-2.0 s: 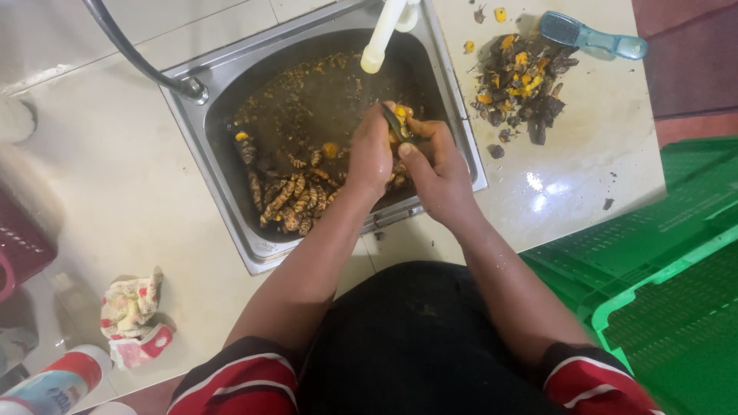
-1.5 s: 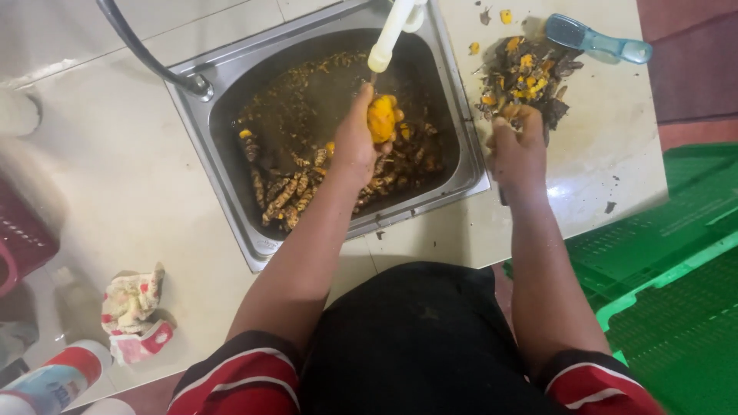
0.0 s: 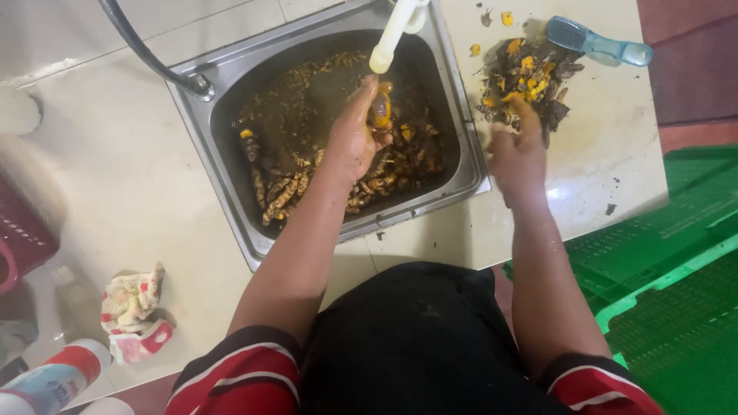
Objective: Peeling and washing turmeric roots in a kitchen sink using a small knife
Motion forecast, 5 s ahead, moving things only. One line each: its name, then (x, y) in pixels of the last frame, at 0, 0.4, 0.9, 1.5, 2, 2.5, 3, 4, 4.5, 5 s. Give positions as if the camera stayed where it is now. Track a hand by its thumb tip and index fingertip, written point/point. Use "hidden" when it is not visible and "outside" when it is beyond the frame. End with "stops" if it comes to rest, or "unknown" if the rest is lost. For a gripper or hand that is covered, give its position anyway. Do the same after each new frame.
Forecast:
small dark-handled knife: (506, 191) (397, 142) (398, 139) (486, 190) (405, 143) (405, 136) (495, 191) (394, 136) (403, 129) hidden
peeled orange turmeric root: (381, 107) (390, 113) (396, 117) (391, 121) (399, 119) (401, 125) (383, 110) (391, 117) (402, 123) (385, 115)
left hand: (373, 83)/(383, 78) (373, 75)/(391, 111) (387, 91)/(389, 94) (379, 92)/(404, 109) (396, 90)/(416, 111) (396, 98)/(417, 119) (364, 76)/(395, 90) (380, 93)/(402, 107) (398, 98)/(415, 112) (370, 78)/(390, 102)
right hand: (499, 133)/(515, 98) (405, 159)/(402, 115) (404, 154)/(405, 128) (482, 133)/(485, 118) (415, 164)/(417, 116) (412, 152)/(412, 126) (496, 122)/(500, 113) (401, 153)/(406, 123) (407, 148)/(411, 122) (508, 124)/(518, 121)

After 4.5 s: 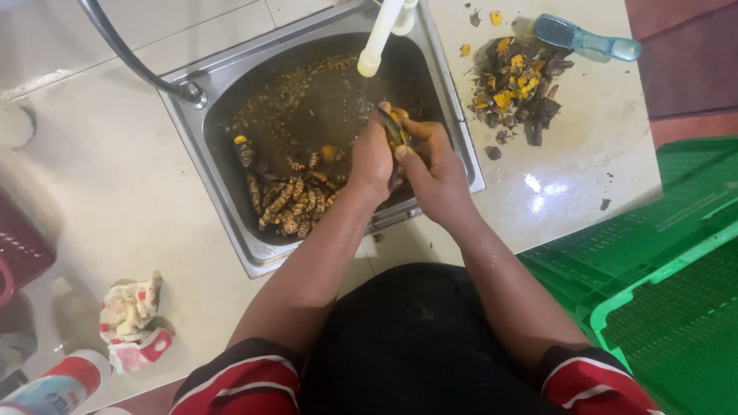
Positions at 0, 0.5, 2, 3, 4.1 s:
small dark-handled knife: (395, 131) hidden (426, 167) (386, 136) (487, 191)
peeled orange turmeric root: (395, 126) (377, 118) (393, 130) (381, 115) (373, 121)
left hand: (390, 100)/(408, 114) (361, 82)/(383, 105) (390, 95)/(407, 106) (365, 94)/(390, 102) (361, 90)/(384, 101)
right hand: (400, 150)/(403, 125) (500, 123)/(511, 120) (418, 127)/(420, 117) (393, 154)/(395, 118) (479, 131)/(503, 91)

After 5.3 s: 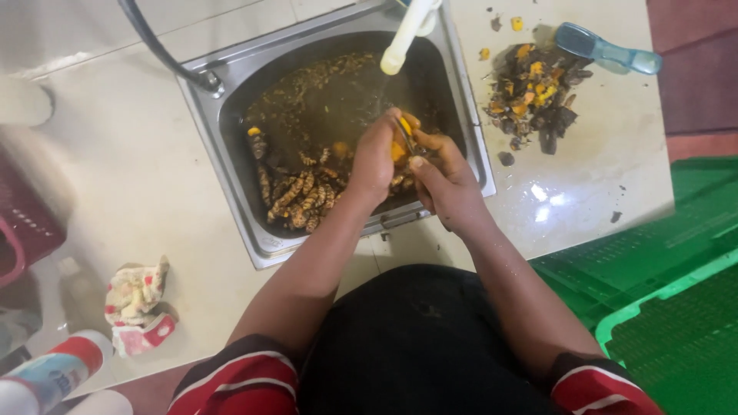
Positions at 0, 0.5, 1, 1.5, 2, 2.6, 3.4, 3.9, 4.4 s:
small dark-handled knife: (408, 143) (506, 190) (513, 192) (514, 191) (509, 191) (411, 146) (402, 139) (426, 137) (525, 171)
peeled orange turmeric root: (401, 136) (400, 109) (334, 117) stops
dark knobbly turmeric root with cut tip: (257, 144) (257, 144) (257, 144) (328, 123) (412, 97) (392, 103) (402, 125) (406, 136) (384, 104)
left hand: (390, 111)/(414, 122) (398, 74)/(419, 82) (316, 101)/(318, 87) (317, 128)/(281, 117) (429, 69)/(438, 76) (388, 72)/(389, 74) (394, 104)/(402, 112) (403, 108)/(416, 115) (372, 57)/(398, 78)
right hand: (419, 161)/(415, 137) (510, 138)/(517, 116) (533, 159)/(535, 135) (540, 153)/(538, 135) (519, 154)/(520, 137) (421, 149)/(425, 110) (413, 156)/(412, 117) (431, 135)/(425, 119) (521, 140)/(538, 109)

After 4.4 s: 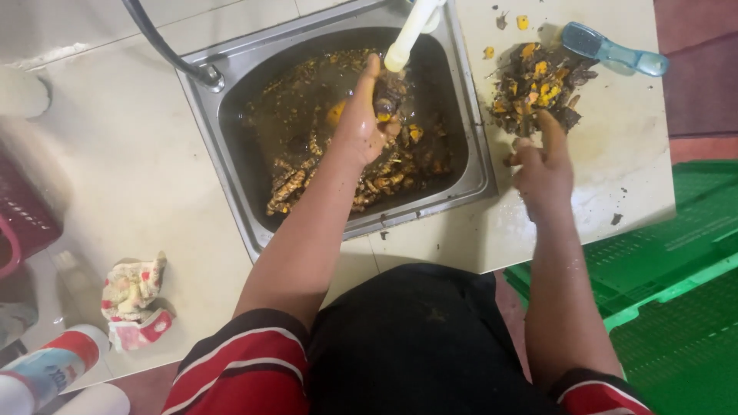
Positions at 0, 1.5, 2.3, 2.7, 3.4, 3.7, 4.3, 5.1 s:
small dark-handled knife: (527, 173) (486, 178) (400, 138) (399, 135) (441, 181) (521, 156) (404, 135) (510, 184)
dark knobbly turmeric root with cut tip: (386, 103) (391, 115) (396, 114) (397, 117) (408, 135) (392, 111) (401, 117) (392, 112)
left hand: (376, 55)/(401, 77) (384, 82)/(406, 94) (383, 75)/(396, 98) (384, 79)/(411, 111) (408, 90)/(422, 97) (374, 71)/(383, 82) (400, 78)/(406, 84) (375, 80)/(385, 96)
right hand: (524, 142)/(541, 110) (488, 130)/(497, 104) (411, 156)/(410, 104) (408, 153)/(412, 123) (444, 134)/(442, 124) (524, 122)/(529, 117) (411, 154)/(411, 118) (516, 119)/(525, 97)

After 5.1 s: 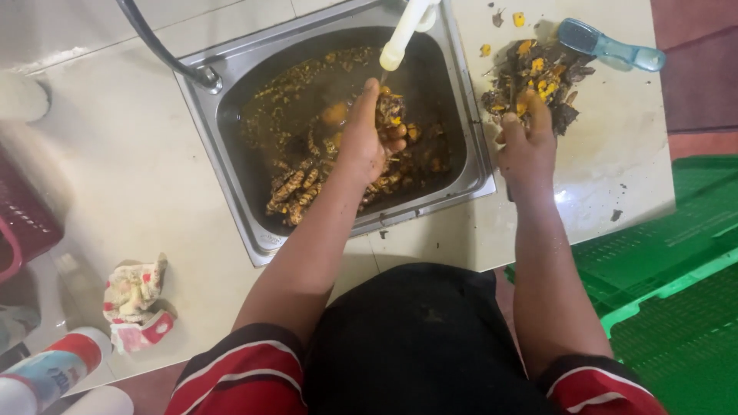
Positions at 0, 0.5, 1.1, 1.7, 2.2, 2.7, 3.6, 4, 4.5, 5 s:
small dark-handled knife: (509, 182) (406, 133) (409, 135) (492, 172) (418, 136) (411, 131) (405, 134) (402, 134) (400, 139) (404, 142)
dark knobbly turmeric root with cut tip: (390, 112) (401, 116) (401, 122) (408, 122) (405, 115) (403, 118) (395, 98) (409, 113) (404, 124) (403, 131)
left hand: (372, 79)/(382, 96) (391, 87)/(397, 103) (393, 103)/(404, 119) (402, 86)/(413, 113) (396, 82)/(406, 104) (397, 93)/(404, 112) (382, 75)/(398, 75) (410, 86)/(419, 97) (403, 102)/(411, 119) (399, 111)/(413, 127)
right hand: (514, 117)/(522, 95) (416, 152)/(419, 108) (414, 153)/(415, 119) (516, 111)/(515, 97) (424, 157)/(434, 106) (419, 148)/(421, 110) (511, 139)/(534, 99) (410, 153)/(432, 95) (409, 162)/(417, 109) (418, 163)/(419, 122)

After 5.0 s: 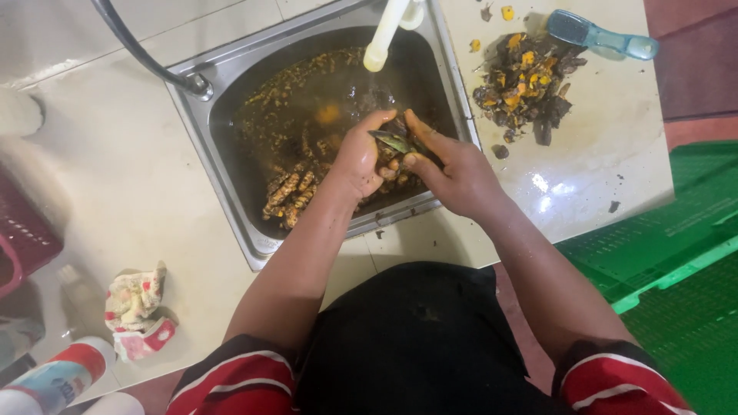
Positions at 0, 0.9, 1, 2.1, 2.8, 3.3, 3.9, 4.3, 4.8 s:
small dark-handled knife: (395, 142) (408, 132) (417, 126) (400, 129) (402, 125) (406, 133) (414, 123) (405, 128) (406, 125)
dark knobbly turmeric root with cut tip: (395, 130) (400, 126) (406, 133) (403, 110) (409, 108) (400, 119) (398, 118) (402, 113) (399, 111)
left hand: (391, 110)/(406, 126) (395, 105)/(404, 113) (407, 114)/(414, 118) (402, 81)/(407, 93) (408, 77)/(418, 86) (399, 93)/(400, 113) (390, 91)/(397, 103) (392, 90)/(405, 109) (388, 90)/(404, 105)
right hand: (411, 162)/(409, 121) (416, 149)/(413, 112) (416, 137)/(410, 108) (405, 147)/(420, 92) (411, 145)/(420, 93) (420, 149)/(420, 100) (426, 133)/(418, 98) (416, 150)/(421, 94) (418, 144)/(416, 102)

